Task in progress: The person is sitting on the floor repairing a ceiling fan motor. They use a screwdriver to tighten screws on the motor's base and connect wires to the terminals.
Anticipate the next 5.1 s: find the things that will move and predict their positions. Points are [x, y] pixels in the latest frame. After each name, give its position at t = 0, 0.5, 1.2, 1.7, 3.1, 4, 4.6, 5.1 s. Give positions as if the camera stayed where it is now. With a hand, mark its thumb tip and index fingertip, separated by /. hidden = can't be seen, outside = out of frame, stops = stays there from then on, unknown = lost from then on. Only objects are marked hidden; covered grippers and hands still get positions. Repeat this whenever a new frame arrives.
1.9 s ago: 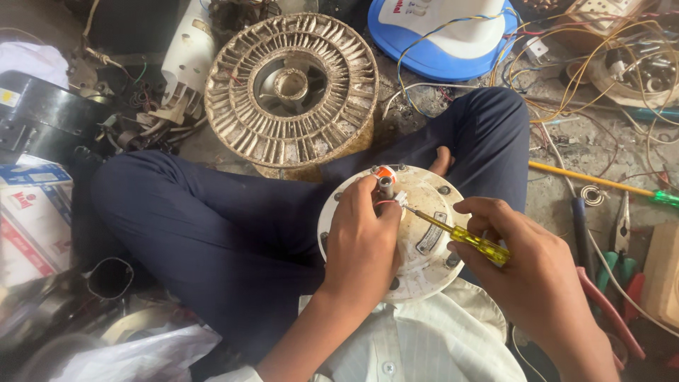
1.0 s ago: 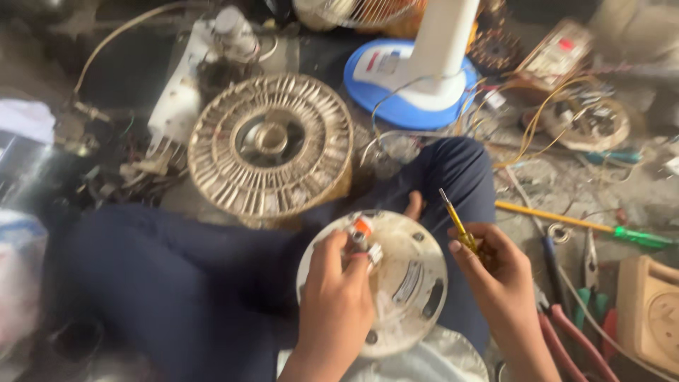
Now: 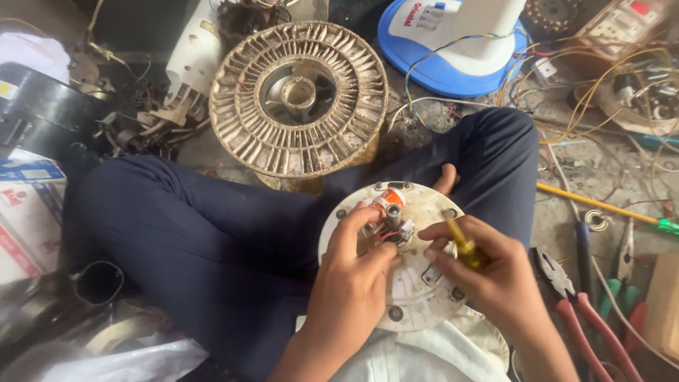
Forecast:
yellow-handled screwdriver: [465, 244] [448, 235] [436, 263] [459, 243] [442, 246] [448, 237] [443, 232] [488, 244]
left hand: [385, 262]/[393, 249] [392, 260]/[394, 247] [385, 268]/[392, 255] [386, 259]/[394, 248] [392, 259]/[401, 248] [397, 263]/[389, 255] [395, 271]/[384, 251] [426, 303]/[420, 288]
right hand: [434, 254]/[429, 235] [435, 249]/[440, 223] [426, 270]/[422, 250] [436, 261]/[432, 242] [427, 259]/[424, 243] [435, 256]/[440, 233] [427, 252]/[428, 232] [467, 269]/[463, 254]

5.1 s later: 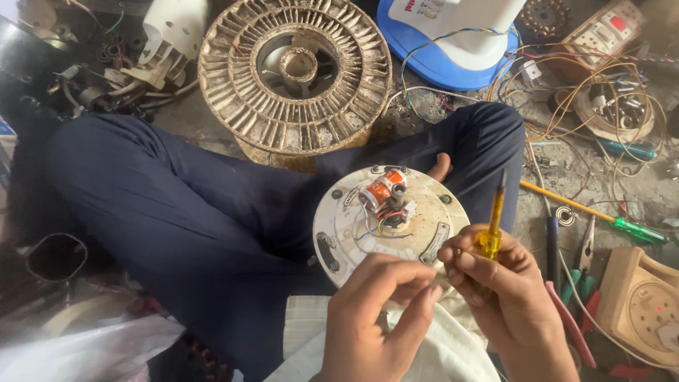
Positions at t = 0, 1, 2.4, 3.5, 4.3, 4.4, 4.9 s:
yellow-handled screwdriver: [491, 236] [465, 254] [477, 251] [485, 213] [458, 212] [457, 210] [447, 210]
round white ceiling fan motor: [390, 231] [390, 231] [390, 231] [397, 249] [404, 265] [408, 268] [396, 261]
left hand: [433, 289]/[427, 274] [424, 265]/[427, 266] [402, 259]/[397, 250] [395, 239]/[392, 229] [398, 267]/[400, 228] [401, 267]/[402, 229] [390, 271]/[389, 232]
right hand: [468, 259]/[465, 244] [440, 275]/[440, 255] [450, 260]/[454, 244] [463, 219]/[466, 209] [443, 230]/[432, 190] [444, 227]/[434, 188] [433, 226]/[420, 202]

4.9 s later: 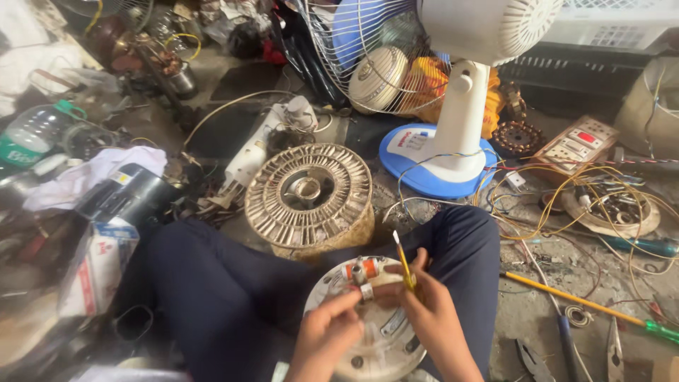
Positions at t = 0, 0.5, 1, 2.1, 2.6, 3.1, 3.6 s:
yellow-handled screwdriver: [408, 275] [412, 177] hidden hidden [404, 179] [495, 265] [475, 288]
round white ceiling fan motor: [367, 318] [371, 303] [387, 320] [379, 288] [377, 288] [371, 284] [368, 285]
dirty ribbed plastic spool: [308, 197] [308, 197] [320, 188] stops
left hand: [360, 326]/[363, 295] [373, 338]/[365, 300] [371, 354]/[385, 330] [380, 322]/[375, 283] [355, 313]/[349, 288] [362, 285]/[359, 269] [363, 279]/[361, 274]
right hand: [397, 289]/[387, 269] [400, 184]/[400, 187] [383, 191]/[386, 184] [359, 222]/[357, 206] [394, 196]/[398, 189] [459, 257]/[464, 252] [439, 287]/[440, 281]

